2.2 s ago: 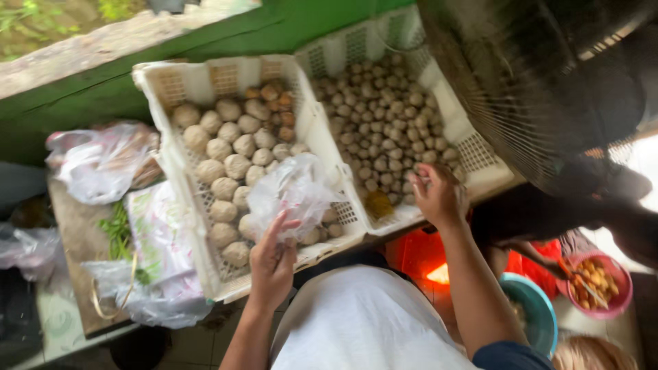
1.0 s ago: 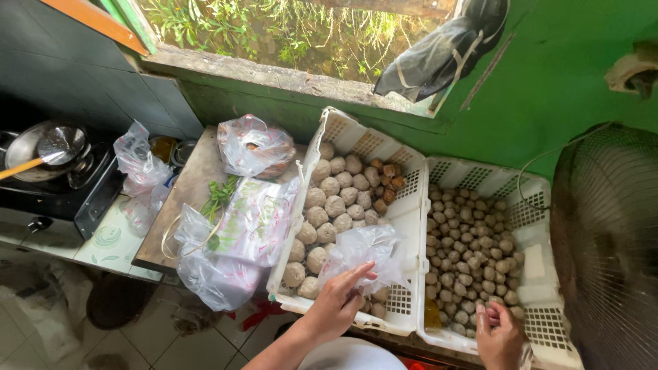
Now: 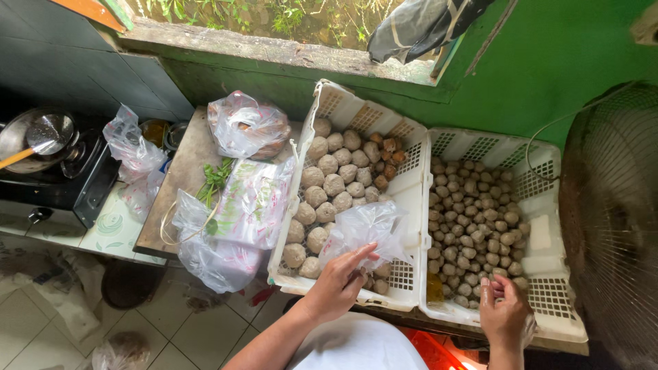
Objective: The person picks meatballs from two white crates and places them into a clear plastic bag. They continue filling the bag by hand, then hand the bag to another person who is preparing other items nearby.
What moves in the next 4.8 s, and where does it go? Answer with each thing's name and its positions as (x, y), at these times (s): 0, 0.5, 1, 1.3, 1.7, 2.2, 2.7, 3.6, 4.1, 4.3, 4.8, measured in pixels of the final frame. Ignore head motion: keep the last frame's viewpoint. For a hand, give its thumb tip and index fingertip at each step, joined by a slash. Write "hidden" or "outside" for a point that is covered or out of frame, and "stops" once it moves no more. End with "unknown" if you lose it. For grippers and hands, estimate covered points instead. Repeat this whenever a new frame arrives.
clear plastic bag: (365, 234) (365, 235) (363, 234) (364, 232) (362, 232) (363, 231) (372, 225) (392, 228) stops
left hand: (358, 277)/(376, 242) (359, 277)/(376, 242) (358, 278)/(376, 243) (358, 276)/(377, 241) (357, 277)/(377, 243) (359, 276)/(376, 242) (360, 271)/(369, 235) (369, 264)/(371, 237) stops
right hand: (485, 281)/(497, 278) (484, 281)/(495, 279) (485, 283)/(495, 280) (485, 281)/(496, 279) (484, 281)/(494, 279) (483, 280)/(493, 277) (477, 281)/(486, 279) (427, 230)/(431, 221) (495, 254)/(499, 243) (503, 285)/(508, 276) (508, 280)/(512, 277)

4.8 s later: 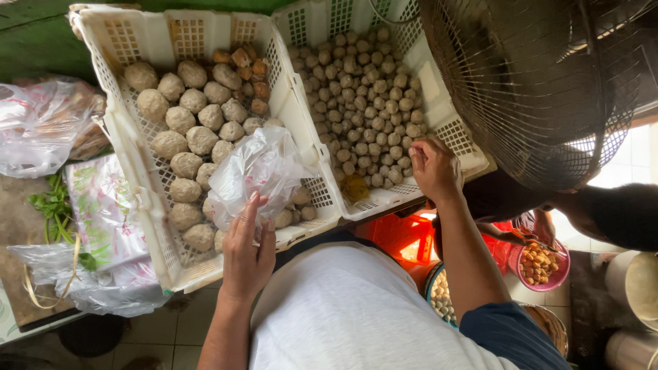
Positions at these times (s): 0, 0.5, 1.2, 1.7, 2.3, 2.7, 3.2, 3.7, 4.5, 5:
pair of small meatballs: hidden hidden hidden hidden hidden hidden (403, 137) (399, 120) hidden hidden
right hand: (411, 149)/(414, 144) (408, 149)/(413, 143) (408, 149)/(413, 143) (387, 146)/(390, 133) (392, 121)/(385, 100) (378, 118)/(380, 120) (411, 111)/(395, 120) (435, 100)/(411, 97) (337, 149)/(335, 139) (391, 163)/(387, 159)

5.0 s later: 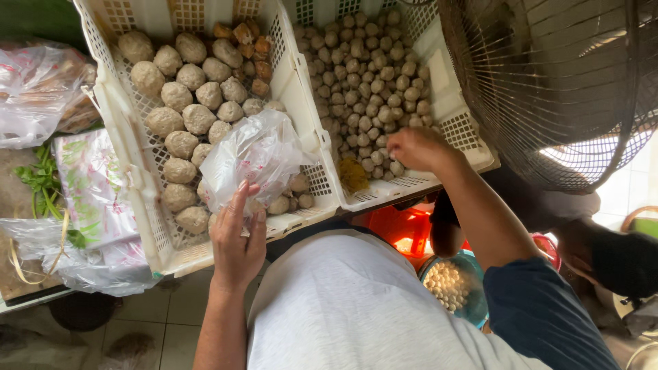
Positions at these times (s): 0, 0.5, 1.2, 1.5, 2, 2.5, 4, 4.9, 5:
clear plastic bag: (254, 160) (253, 160) (256, 151) (258, 154) (251, 162) (231, 156) (194, 139) stops
handful of small meatballs: hidden hidden hidden hidden hidden hidden (346, 77) (364, 104) (356, 93)
left hand: (259, 211)/(246, 180) (259, 211)/(245, 181) (261, 209)/(248, 176) (257, 208)/(246, 179) (259, 209)/(225, 178) (261, 223)/(221, 176) (221, 231)/(184, 196) (226, 230)/(192, 191) (226, 230)/(193, 191)
right hand: (391, 155)/(387, 150) (411, 141)/(405, 128) (410, 142)/(409, 135) (385, 130)/(379, 116) (371, 102)/(364, 87) (266, 164)/(257, 165) (341, 78)/(340, 64) (361, 93)/(360, 82) (351, 87)/(353, 76)

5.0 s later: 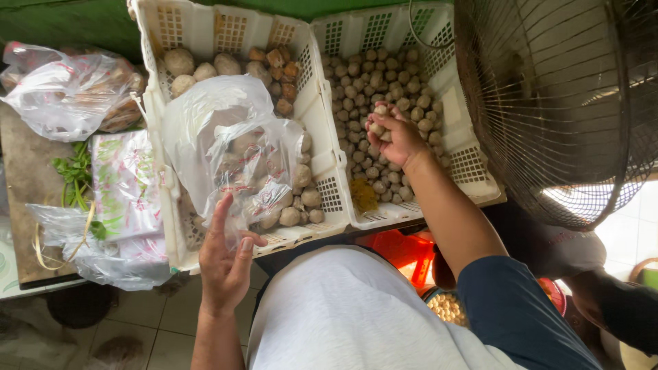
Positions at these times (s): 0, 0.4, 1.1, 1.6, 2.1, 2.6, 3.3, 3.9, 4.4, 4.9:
clear plastic bag: (233, 152) (233, 159) (228, 157) (247, 152) (243, 156) (231, 165) (274, 197) (270, 222) (256, 226) (253, 225)
handful of small meatballs: (380, 122) (350, 99) (372, 112) (415, 172) (411, 177) (260, 171) hidden hidden hidden hidden
left hand: (248, 239)/(223, 199) (243, 237)/(220, 202) (242, 237)/(219, 203) (262, 238)/(246, 199) (265, 239)/(249, 201) (253, 245)/(234, 202) (255, 280)/(236, 209) (254, 311)/(237, 252) (223, 327)/(205, 276) (224, 321)/(210, 271)
right hand: (377, 116)/(379, 107) (347, 104)/(346, 90) (373, 100)/(363, 96) (446, 160)/(421, 147) (435, 164)/(416, 154) (271, 147)/(249, 154) (335, 162)/(329, 138) (391, 155)/(389, 149) (362, 128)/(358, 112) (366, 122)/(366, 115)

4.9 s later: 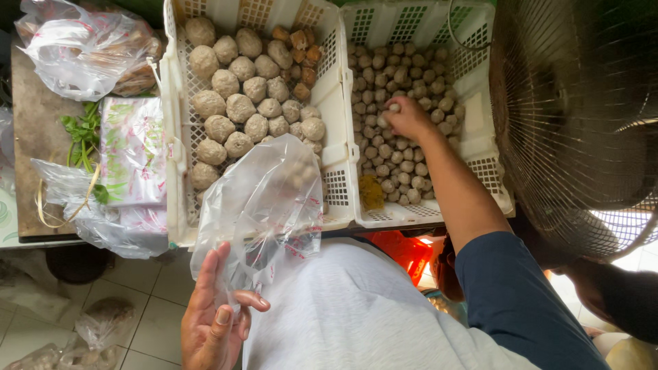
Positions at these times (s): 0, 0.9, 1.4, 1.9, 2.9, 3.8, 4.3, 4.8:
clear plastic bag: (261, 211) (254, 208) (263, 208) (261, 215) (264, 211) (264, 216) (272, 199) (266, 197)
handful of small meatballs: (392, 112) (390, 113) (363, 117) (357, 131) (380, 149) (255, 216) hidden hidden
left hand: (224, 306)/(212, 253) (218, 302)/(209, 250) (227, 306)/(216, 252) (230, 309)/(218, 251) (240, 294)/(230, 231) (189, 319)/(218, 231) (229, 303)/(240, 235) (233, 306)/(236, 244)
right hand: (384, 114)/(384, 107) (406, 95)/(388, 95) (354, 127)/(352, 121) (348, 132)/(349, 128) (410, 134)/(380, 121) (300, 180)/(306, 142) (412, 119)/(419, 103) (387, 99)/(392, 76)

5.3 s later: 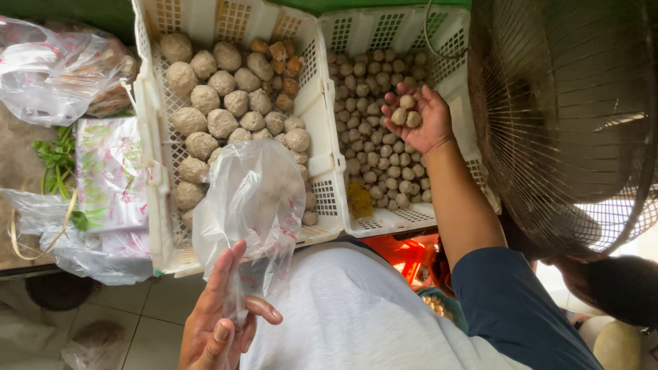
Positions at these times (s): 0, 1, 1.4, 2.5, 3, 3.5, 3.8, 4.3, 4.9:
clear plastic bag: (251, 214) (249, 215) (251, 214) (210, 262) (250, 240) (259, 225) (257, 228) (256, 227) (262, 226)
handful of small meatballs: (406, 112) (387, 97) (397, 154) (243, 247) (238, 246) hidden hidden hidden hidden
handful of small meatballs: hidden hidden hidden hidden hidden hidden hidden (390, 91) (405, 151)
left hand: (220, 320)/(226, 252) (211, 326)/(216, 260) (224, 317)/(228, 247) outside/(202, 286) outside/(192, 280) (200, 353)/(208, 275) (201, 361)/(201, 289) (206, 360)/(204, 284) (211, 344)/(224, 261)
right hand: (421, 90)/(404, 91) (379, 93)/(378, 84) (407, 144)/(399, 131) (256, 209)/(225, 219) (293, 186)/(297, 167) (384, 97)/(395, 82) (359, 95)/(356, 58) (386, 77)/(385, 76) (421, 129)/(406, 130)

